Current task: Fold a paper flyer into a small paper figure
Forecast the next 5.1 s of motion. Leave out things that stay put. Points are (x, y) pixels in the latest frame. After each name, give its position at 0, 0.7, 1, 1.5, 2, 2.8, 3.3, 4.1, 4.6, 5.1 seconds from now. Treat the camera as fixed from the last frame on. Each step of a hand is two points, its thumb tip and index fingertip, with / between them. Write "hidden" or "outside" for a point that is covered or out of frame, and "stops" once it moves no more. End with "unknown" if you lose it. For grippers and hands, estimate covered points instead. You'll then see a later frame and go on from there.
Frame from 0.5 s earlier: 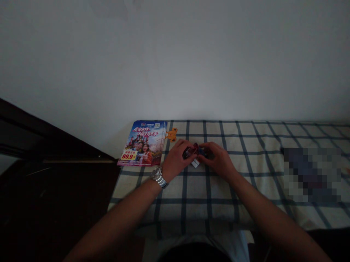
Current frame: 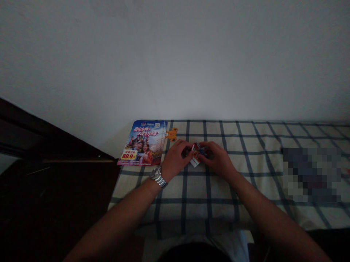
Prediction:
left hand: (192, 152)/(193, 150) (191, 152)/(192, 149) (191, 152)/(192, 149) (191, 152)/(193, 149) (192, 152)/(193, 149) (197, 156)/(200, 152) (197, 154)/(196, 146) (197, 156)/(196, 150) (197, 154)/(196, 152) (197, 153)/(194, 154)
right hand: (199, 156)/(199, 146) (201, 155)/(194, 148) (200, 155)/(194, 148) (200, 155)/(195, 150) (199, 156)/(195, 151) (203, 150)/(204, 148) (203, 150)/(204, 149) (200, 154)/(202, 152) stops

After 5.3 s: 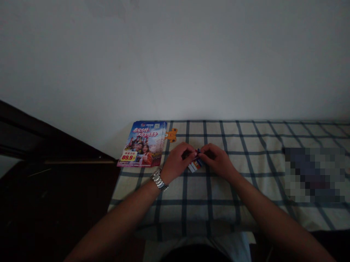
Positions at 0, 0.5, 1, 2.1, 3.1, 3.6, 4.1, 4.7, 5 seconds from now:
small folded paper flyer: (196, 162) (196, 160) (198, 158) (199, 153) (200, 146) (200, 145) (197, 150) (198, 152) (198, 153)
left hand: (196, 153)/(194, 155) (194, 153)/(194, 149) (193, 152)/(193, 151) (190, 150)/(193, 148) (192, 152)/(192, 150) (190, 151)/(194, 148) (191, 155)/(196, 153) (195, 162)/(198, 157) (197, 163)/(200, 159)
right hand: (200, 155)/(201, 154) (201, 153)/(203, 152) (203, 150)/(205, 150) (207, 148)/(208, 146) (208, 147)/(211, 145) (208, 146)/(209, 144) (206, 149)/(206, 146) (205, 152)/(204, 146) (203, 153)/(203, 145)

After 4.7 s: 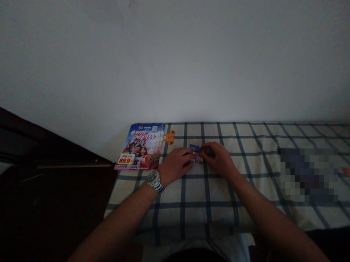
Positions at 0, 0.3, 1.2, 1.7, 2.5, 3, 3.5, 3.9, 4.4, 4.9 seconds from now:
left hand: (193, 164)/(196, 159) (195, 165)/(198, 161) (193, 160)/(194, 155) (190, 157)/(191, 154) (191, 156)/(193, 151) (191, 157)/(193, 151) (191, 157)/(193, 151) (191, 156)/(194, 150) (194, 160)/(196, 156) (194, 161)/(196, 157)
right hand: (203, 154)/(202, 148) (201, 155)/(201, 147) (199, 157)/(198, 151) (198, 159)/(195, 150) (199, 157)/(192, 153) (197, 159)/(191, 154) (197, 159)/(191, 154) (197, 160)/(193, 155) (201, 155)/(198, 156) (200, 152)/(199, 151)

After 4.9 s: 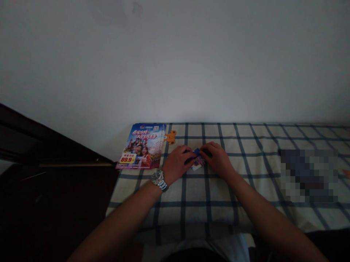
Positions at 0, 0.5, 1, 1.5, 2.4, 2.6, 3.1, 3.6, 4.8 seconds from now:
left hand: (195, 161)/(197, 157) (196, 160)/(195, 155) (195, 160)/(194, 152) (192, 155)/(193, 152) (192, 153)/(193, 150) (194, 154)/(194, 151) (195, 155)/(194, 157) (196, 155)/(194, 155) (191, 149)/(192, 151)
right hand: (201, 152)/(200, 151) (201, 153)/(198, 148) (202, 154)/(200, 152) (203, 154)/(202, 151) (202, 153)/(203, 152) (201, 154)/(201, 154) (199, 157)/(200, 157) (200, 155)/(201, 157) (205, 151)/(207, 154)

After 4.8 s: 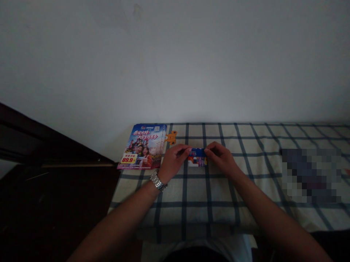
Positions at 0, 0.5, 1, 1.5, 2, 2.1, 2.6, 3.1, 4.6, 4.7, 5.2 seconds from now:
small folded paper flyer: (197, 157) (197, 161) (197, 161) (198, 163) (196, 161) (195, 161) (196, 159) (195, 159) (196, 163) stops
left hand: (191, 149)/(192, 150) (193, 152)/(194, 153) (194, 154)/(195, 155) (197, 158)/(196, 158) (194, 156)/(194, 158) (193, 155)/(192, 157) (193, 152)/(192, 153) (191, 150)/(191, 152) (195, 155)/(195, 157) stops
right hand: (205, 151)/(208, 153) (203, 154)/(204, 157) (201, 156)/(201, 156) (200, 158)/(200, 159) (200, 157)/(198, 156) (200, 156)/(198, 157) (203, 152)/(201, 156) (203, 153)/(201, 155) (201, 157)/(199, 157) (200, 158)/(199, 157) (201, 156)/(201, 156)

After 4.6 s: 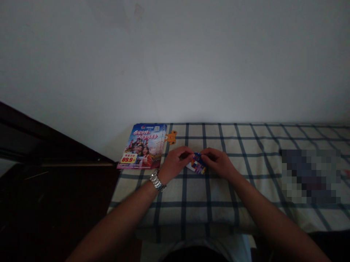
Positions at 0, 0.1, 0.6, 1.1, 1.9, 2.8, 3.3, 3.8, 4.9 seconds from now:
small folded paper flyer: (196, 163) (196, 165) (198, 165) (199, 162) (197, 155) stops
left hand: (195, 156)/(194, 157) (195, 157)/(194, 158) (197, 157)/(195, 157) (195, 156)/(194, 157) (190, 150)/(190, 151) (189, 151)/(190, 147) (188, 151)/(191, 149) (195, 165)/(203, 156) (189, 160)/(197, 158)
right hand: (201, 157)/(199, 157) (200, 158)/(198, 157) (201, 156)/(201, 156) (201, 155)/(202, 155) (205, 150)/(205, 150) (208, 148)/(208, 148) (206, 151)/(205, 148) (205, 153)/(202, 149) (205, 155)/(202, 152)

